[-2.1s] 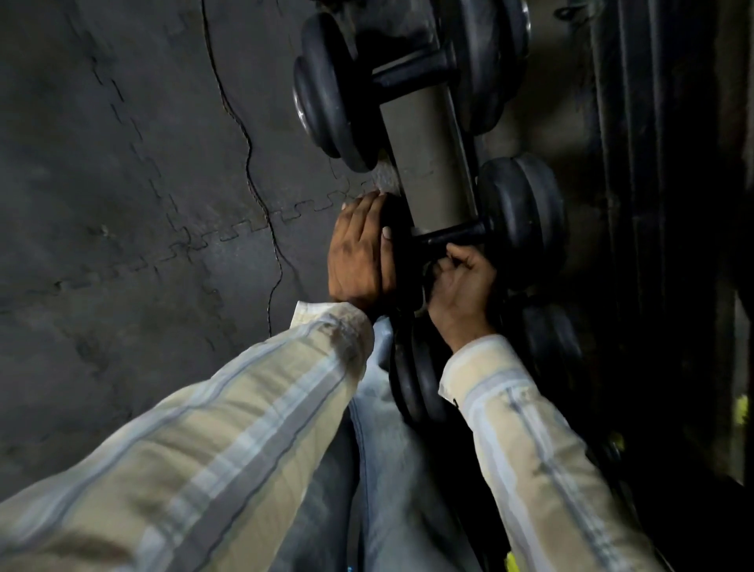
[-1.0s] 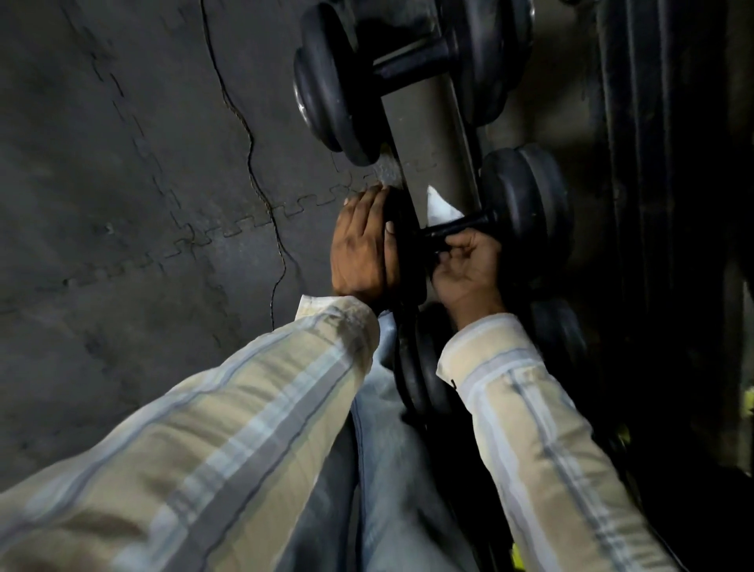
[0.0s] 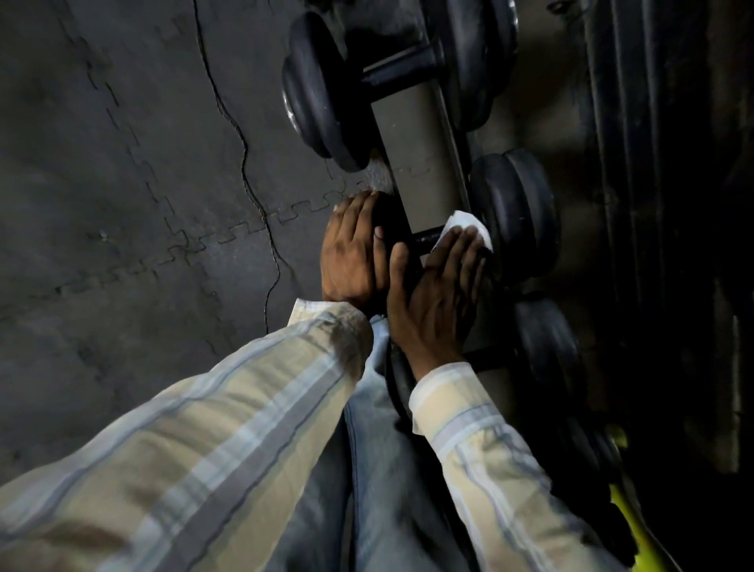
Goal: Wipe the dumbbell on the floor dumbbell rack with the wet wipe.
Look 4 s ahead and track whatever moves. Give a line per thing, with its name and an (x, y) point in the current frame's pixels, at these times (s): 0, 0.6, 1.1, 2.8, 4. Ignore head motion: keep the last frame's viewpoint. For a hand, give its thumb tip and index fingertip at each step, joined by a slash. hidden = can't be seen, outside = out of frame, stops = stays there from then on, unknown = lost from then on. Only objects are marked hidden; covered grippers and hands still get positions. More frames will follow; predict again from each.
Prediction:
white wet wipe: (468, 226) (468, 208) (429, 223) (445, 222) (422, 195)
left hand: (376, 223)/(373, 195) (373, 224)/(370, 196) (374, 225)/(369, 194) (370, 224)/(370, 194) (360, 182)/(372, 146)
right hand: (404, 249)/(458, 234) (396, 229)/(438, 225) (386, 245)/(415, 240) (434, 235)/(439, 227) (433, 198)/(436, 190)

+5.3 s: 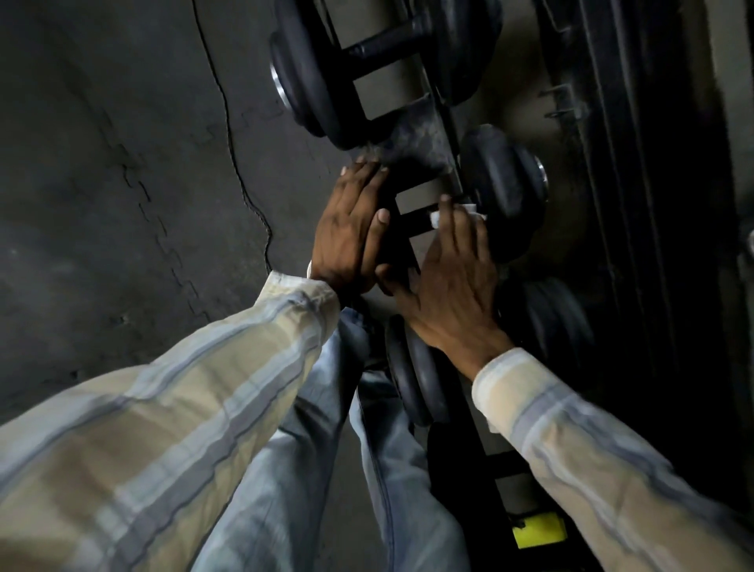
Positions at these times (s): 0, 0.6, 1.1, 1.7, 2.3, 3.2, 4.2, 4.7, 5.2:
white wet wipe: (454, 215) (446, 202) (433, 205) (435, 193) (424, 198) (423, 197) (437, 189) (460, 193) (450, 184)
left hand: (381, 204)/(380, 171) (374, 208)/(371, 172) (373, 208)/(371, 173) (381, 216)/(378, 183) (354, 167)/(354, 133) (337, 53)/(321, 61) (334, 52)/(325, 52) stops
right hand: (382, 261)/(443, 228) (392, 262)/(426, 214) (380, 235)/(399, 224) (403, 219)/(433, 202) (381, 237)/(405, 219) (376, 245)/(411, 212) (432, 222)/(445, 211) (398, 192)/(464, 203) (380, 201)/(447, 192)

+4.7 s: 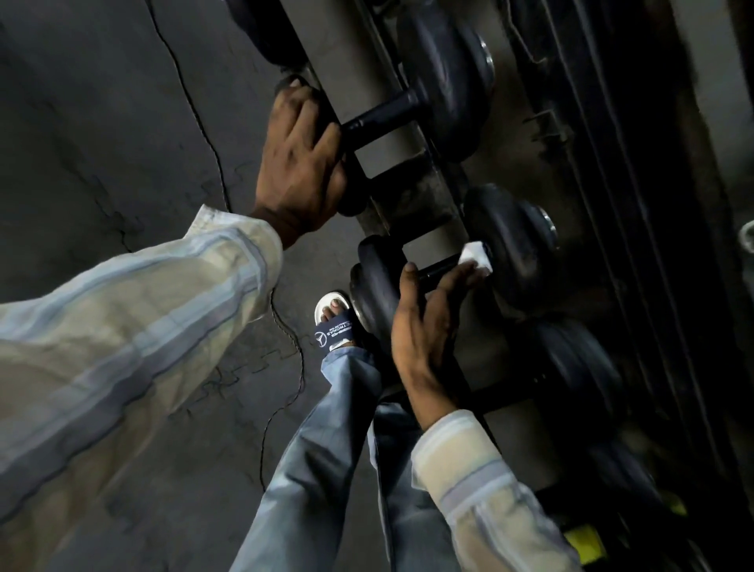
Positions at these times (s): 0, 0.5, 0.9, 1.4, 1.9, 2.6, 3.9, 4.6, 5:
white wet wipe: (475, 256) (465, 249) (452, 256) (426, 296) (434, 261) (461, 262) (374, 79) (339, 51) (299, 59)
left hand: (340, 141)/(329, 140) (336, 138)/(327, 136) (340, 144)/(329, 139) (338, 144)/(328, 142) (340, 146)/(329, 141) (337, 150)/(328, 143) outside outside outside
right hand: (415, 262)/(478, 261) (400, 276)/(460, 252) (387, 273)/(390, 260) (438, 286)/(436, 298) (447, 302)/(440, 280) (450, 276)/(466, 254) (316, 116)/(367, 111) (270, 60)/(325, 51) (246, 52)/(313, 48)

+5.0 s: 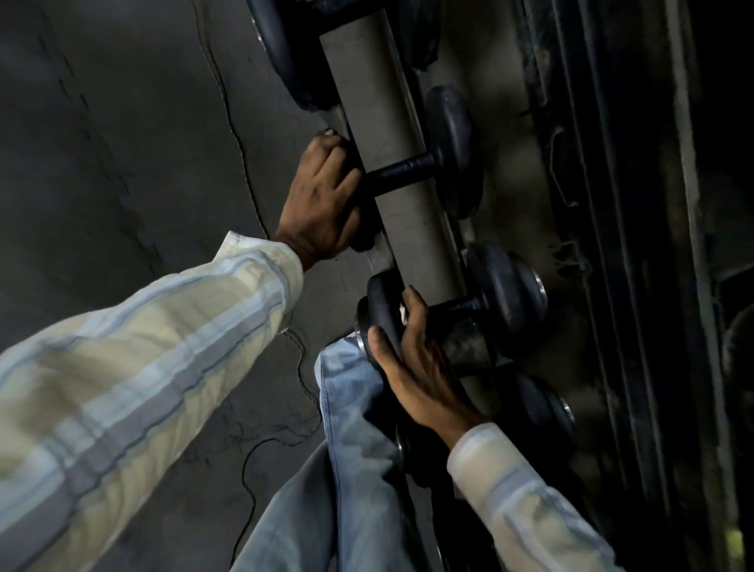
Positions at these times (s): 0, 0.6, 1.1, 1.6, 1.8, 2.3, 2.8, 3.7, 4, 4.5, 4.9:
white wet wipe: (404, 314) (418, 329) (436, 316) (455, 304) (451, 303) (443, 304) (443, 301) (442, 296) (469, 291) (449, 292) (446, 327)
right hand: (372, 328)/(409, 283) (391, 361)/(408, 321) (429, 328)/(438, 322) (435, 333)/(449, 326) (442, 336)/(456, 323) (431, 331)/(439, 327) unknown

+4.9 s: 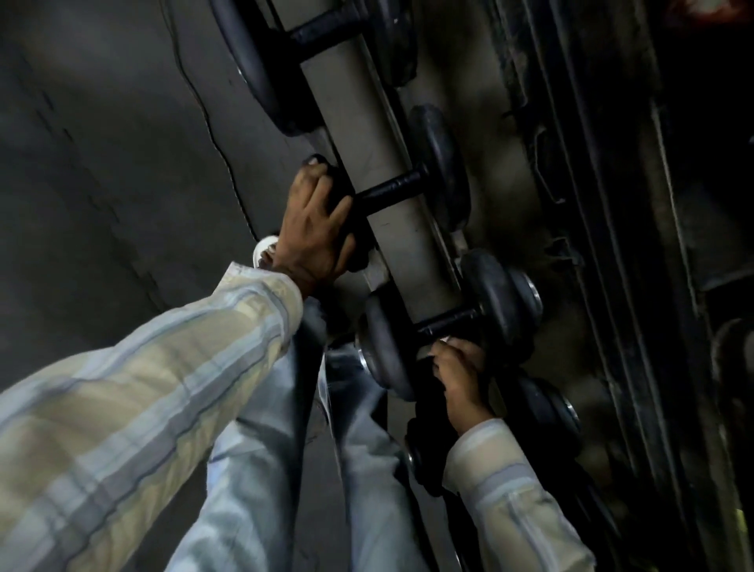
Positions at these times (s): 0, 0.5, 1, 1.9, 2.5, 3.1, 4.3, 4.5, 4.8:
white wet wipe: (445, 340) (387, 220) (372, 174) (351, 172) (336, 171) (380, 207) (393, 162) (391, 189) (410, 167)
left hand: (355, 225)/(342, 204) (332, 186)/(326, 172) (278, 47)/(257, 44) (276, 32)/(259, 33) (276, 34)/(257, 34) (279, 29)/(260, 30) stops
right hand: (427, 349)/(431, 359) (389, 231)/(386, 203) (334, 202)/(357, 196) (292, 149)/(345, 154) (316, 193)/(350, 183) (359, 215)/(363, 223) (395, 200)/(409, 196) (366, 207)/(378, 188) (353, 181)/(369, 161)

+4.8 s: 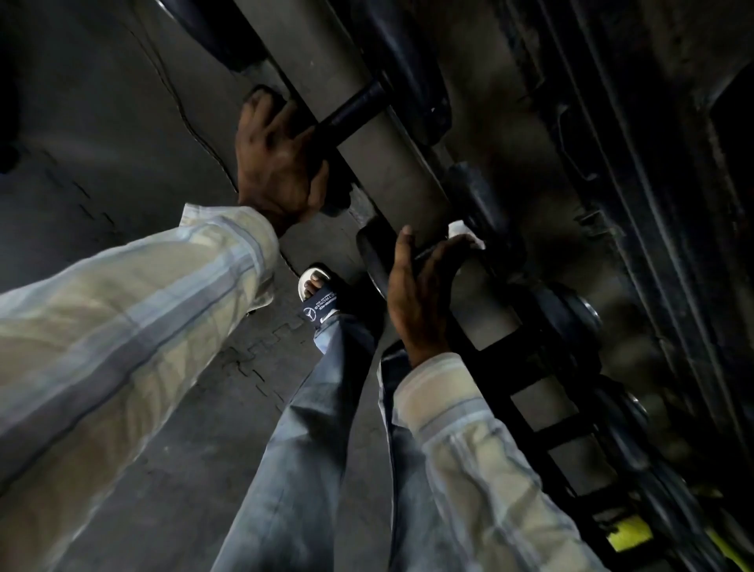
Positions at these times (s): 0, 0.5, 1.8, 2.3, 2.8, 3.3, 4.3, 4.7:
white wet wipe: (464, 233) (453, 218) (434, 243) (438, 228) (428, 275) (386, 222) (334, 73) (330, 68)
left hand: (332, 148)/(307, 149) (328, 144)/(302, 147) (325, 147)/(304, 151) (324, 148)/(305, 149) (324, 148)/(307, 144) (329, 161)/(311, 147) outside outside
right hand: (414, 259)/(421, 230) (388, 252)/(442, 222) (392, 270)/(428, 246) (435, 237)/(437, 235) (424, 281)/(427, 283) (391, 216)/(389, 217) (283, 124)/(344, 117) (263, 106)/(336, 112)

